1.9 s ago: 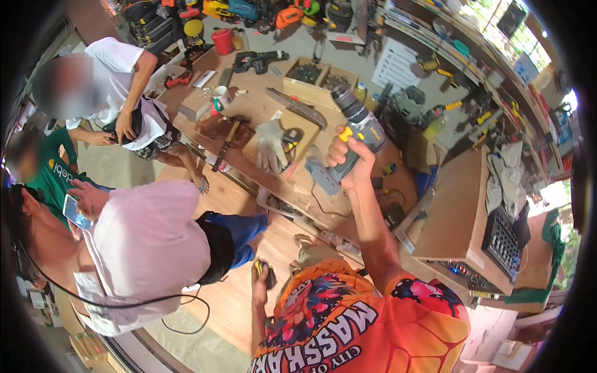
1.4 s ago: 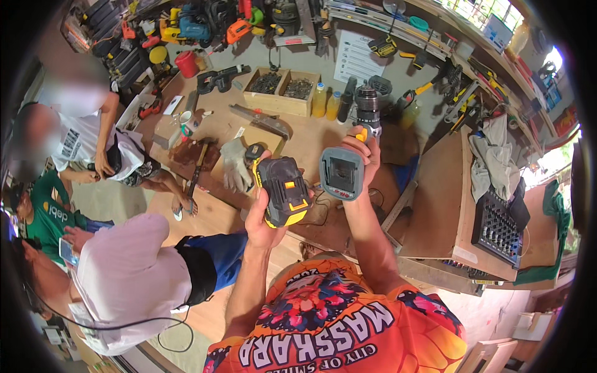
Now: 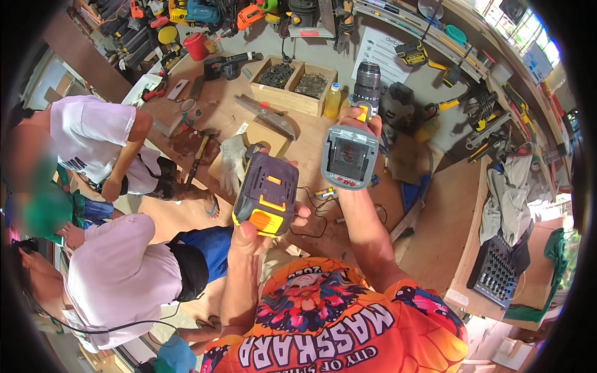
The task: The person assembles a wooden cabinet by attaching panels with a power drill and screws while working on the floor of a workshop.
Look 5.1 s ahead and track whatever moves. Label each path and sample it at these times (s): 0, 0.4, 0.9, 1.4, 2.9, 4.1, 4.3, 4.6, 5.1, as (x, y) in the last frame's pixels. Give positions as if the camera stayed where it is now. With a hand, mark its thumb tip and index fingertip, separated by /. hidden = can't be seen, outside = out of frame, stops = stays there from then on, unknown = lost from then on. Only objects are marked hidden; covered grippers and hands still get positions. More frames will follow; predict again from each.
grey and yellow cordless drill: (359, 121) (360, 111) (350, 105) (336, 111) (340, 142) (308, 161) (322, 154) (332, 153) (317, 183)
black and yellow battery pack: (267, 194) (268, 203) (274, 203) (276, 206) (274, 202) (272, 160) (275, 157) (278, 153) hidden
left hand: (244, 232)/(265, 156) (204, 207)/(285, 170) (216, 185)/(295, 178) (228, 181)/(302, 180) (229, 176)/(296, 182) (244, 149)/(273, 144) (244, 143)/(277, 141) (245, 141)/(282, 140) (263, 138)/(307, 133)
right hand: (378, 118)/(362, 113) (375, 116)/(353, 112) (342, 135)/(311, 128) (330, 143)/(298, 139) (336, 180)/(305, 161) (283, 179)/(288, 164) (288, 172)/(292, 154) (297, 167)/(300, 152) (297, 198)/(303, 188)

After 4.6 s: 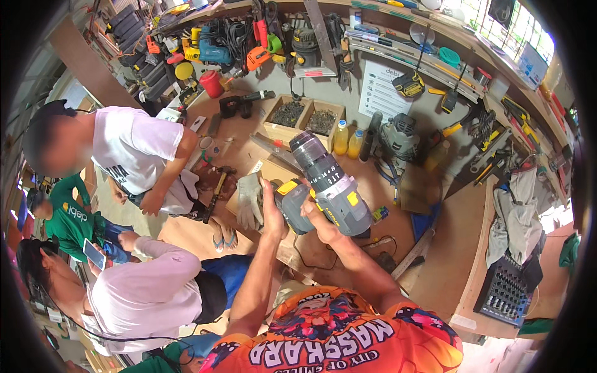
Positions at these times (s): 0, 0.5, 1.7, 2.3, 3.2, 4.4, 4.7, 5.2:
grey and yellow cordless drill: (336, 192) (322, 220) (333, 257) (316, 247) (347, 250) (389, 223) stops
left hand: (259, 182)/(292, 179) (270, 183)/(311, 175) (323, 213)/(320, 213) (300, 201)/(304, 209) (353, 201)/(346, 203) (391, 62)/(392, 58) (397, 68)/(399, 64) (397, 71)/(400, 62)
right hand: (304, 205)/(307, 192) (306, 233)/(311, 223) (313, 254)/(319, 241) (306, 258)/(310, 233) (320, 243)/(326, 229) (374, 226)/(381, 225) (377, 234)/(383, 233) (375, 232)/(381, 232)

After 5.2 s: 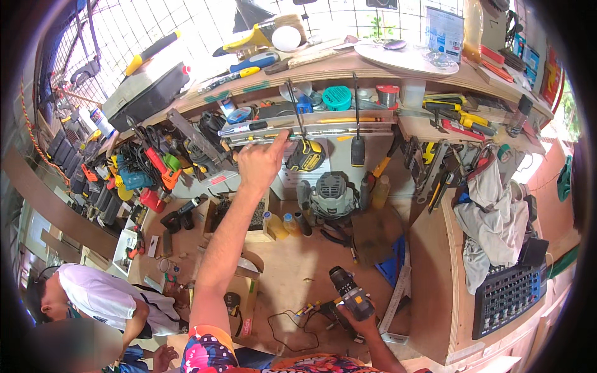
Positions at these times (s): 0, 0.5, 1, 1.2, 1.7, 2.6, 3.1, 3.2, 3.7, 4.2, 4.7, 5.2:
grey and yellow cordless drill: (352, 296) (353, 293) (345, 293) (339, 303) (310, 359) outside hidden hidden hidden hidden hidden hidden
green screwdriver bit: hidden (294, 139) (269, 236) (259, 277) (197, 368) hidden hidden hidden hidden hidden hidden hidden
left hand: (286, 145)/(285, 133) (287, 144)/(284, 139) (256, 231)/(267, 230) (243, 270)/(257, 266) (186, 368)/(197, 361) unknown
right hand: (338, 308)/(346, 304) (341, 304)/(348, 301) (322, 306)/(327, 298) (309, 317)/(312, 309) outside/(284, 369) outside outside outside unknown

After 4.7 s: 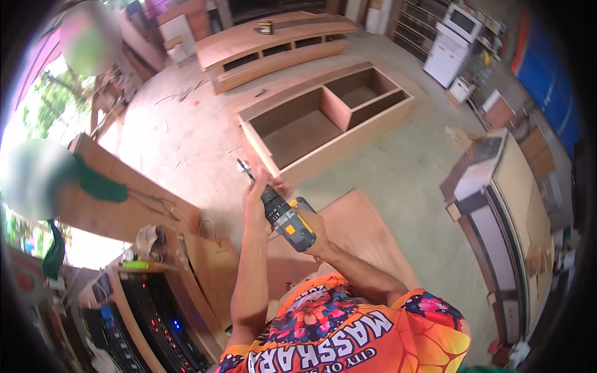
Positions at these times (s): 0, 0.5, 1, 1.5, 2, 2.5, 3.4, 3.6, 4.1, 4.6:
grey and yellow cordless drill: (288, 223) (368, 163) (423, 116) (440, 94) (458, 83) (451, 60) (397, 58) (385, 59) (375, 58) (373, 57)
black and yellow battery pack: (302, 205) (402, 155) (420, 120) (430, 98) (451, 85) (444, 67) (406, 53) (391, 53) (384, 57) (381, 56)
green screwdriver bit: (249, 173) (351, 122) (403, 91) (429, 76) (443, 68) hidden hidden (379, 60) (374, 63) (374, 62)
left hand: (259, 169)/(270, 177) (369, 136)/(367, 139) (404, 110)/(410, 108) (433, 85)/(437, 83) (446, 62)/(450, 60) (438, 50)/(439, 50) (398, 70)/(393, 72) (385, 67)/(380, 69) (367, 73)/(366, 74) (366, 72)/(365, 75)
right hand: (285, 230)/(284, 217) (370, 170)/(373, 155) (422, 119)/(423, 116) (431, 94)/(434, 95) (453, 84)/(454, 83) (448, 61)/(445, 62) (400, 58)/(396, 57) (389, 59)/(385, 59) (378, 58)/(377, 59) (376, 58)/(375, 59)

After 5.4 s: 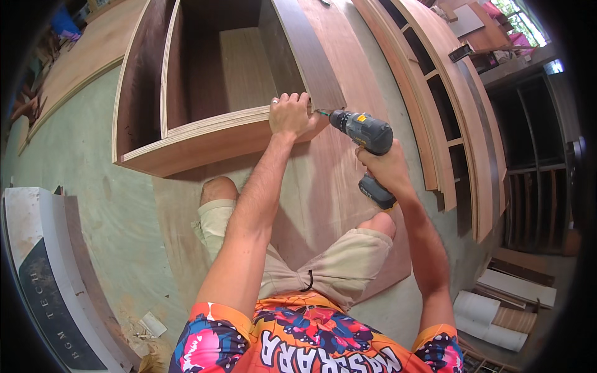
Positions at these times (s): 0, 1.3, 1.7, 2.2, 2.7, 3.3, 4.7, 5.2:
grey and yellow cordless drill: (367, 132) (368, 135) (366, 137) (367, 192) (351, 205) (357, 198) (343, 217) (344, 217)
black and yellow battery pack: (375, 194) (377, 194) (372, 197) hidden hidden (332, 199) hidden hidden
green screwdriver bit: (323, 113) (323, 113) (322, 113) (335, 132) (343, 138) (347, 132) (290, 152) (294, 154)
left hand: (315, 113)/(304, 102) (317, 114)/(303, 103) (318, 114)/(304, 96) (326, 154)/(334, 115) (359, 245)/(350, 216) (352, 218)/(361, 187) (326, 213)/(335, 207) (331, 212)/(340, 205)
right hand: (362, 152)/(364, 153) (364, 153)/(365, 146) (361, 156)/(361, 150) (353, 198)/(361, 191) (340, 209)/(350, 197) (335, 197)/(340, 195) (327, 221)/(334, 206) (330, 220)/(336, 210)

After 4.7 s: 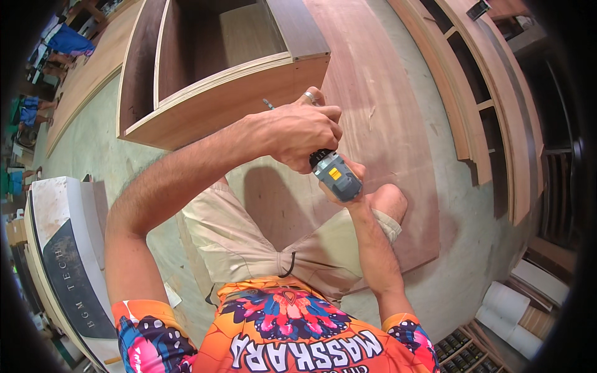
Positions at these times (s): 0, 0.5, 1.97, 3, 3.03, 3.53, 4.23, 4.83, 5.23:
grey and yellow cordless drill: (332, 173) (333, 172) (335, 160) (353, 85) (354, 86) (355, 102) (355, 97) (351, 83) (344, 76)
black and yellow battery pack: hidden hidden hidden (344, 160) (341, 159) (297, 169) (332, 167) (346, 156) (367, 142)
green screwdriver bit: (269, 104) (273, 105) (283, 88) (300, 61) (301, 60) (293, 56) stops
left hand: (304, 164)/(316, 157) (312, 163)/(323, 155) (311, 157)/(339, 134) (305, 67)/(297, 45) (302, 63)/(293, 42) (307, 66)/(320, 63) (309, 80)/(310, 71) (300, 73)/(289, 52) (304, 72)/(290, 55)
right hand: (319, 179)/(325, 160) (322, 177)/(327, 165) (322, 167)/(329, 153) (336, 105)/(338, 103) (335, 105)/(338, 103) (329, 118)/(326, 110) (335, 113)/(335, 111) (337, 102)/(339, 105) (342, 95)/(348, 90)

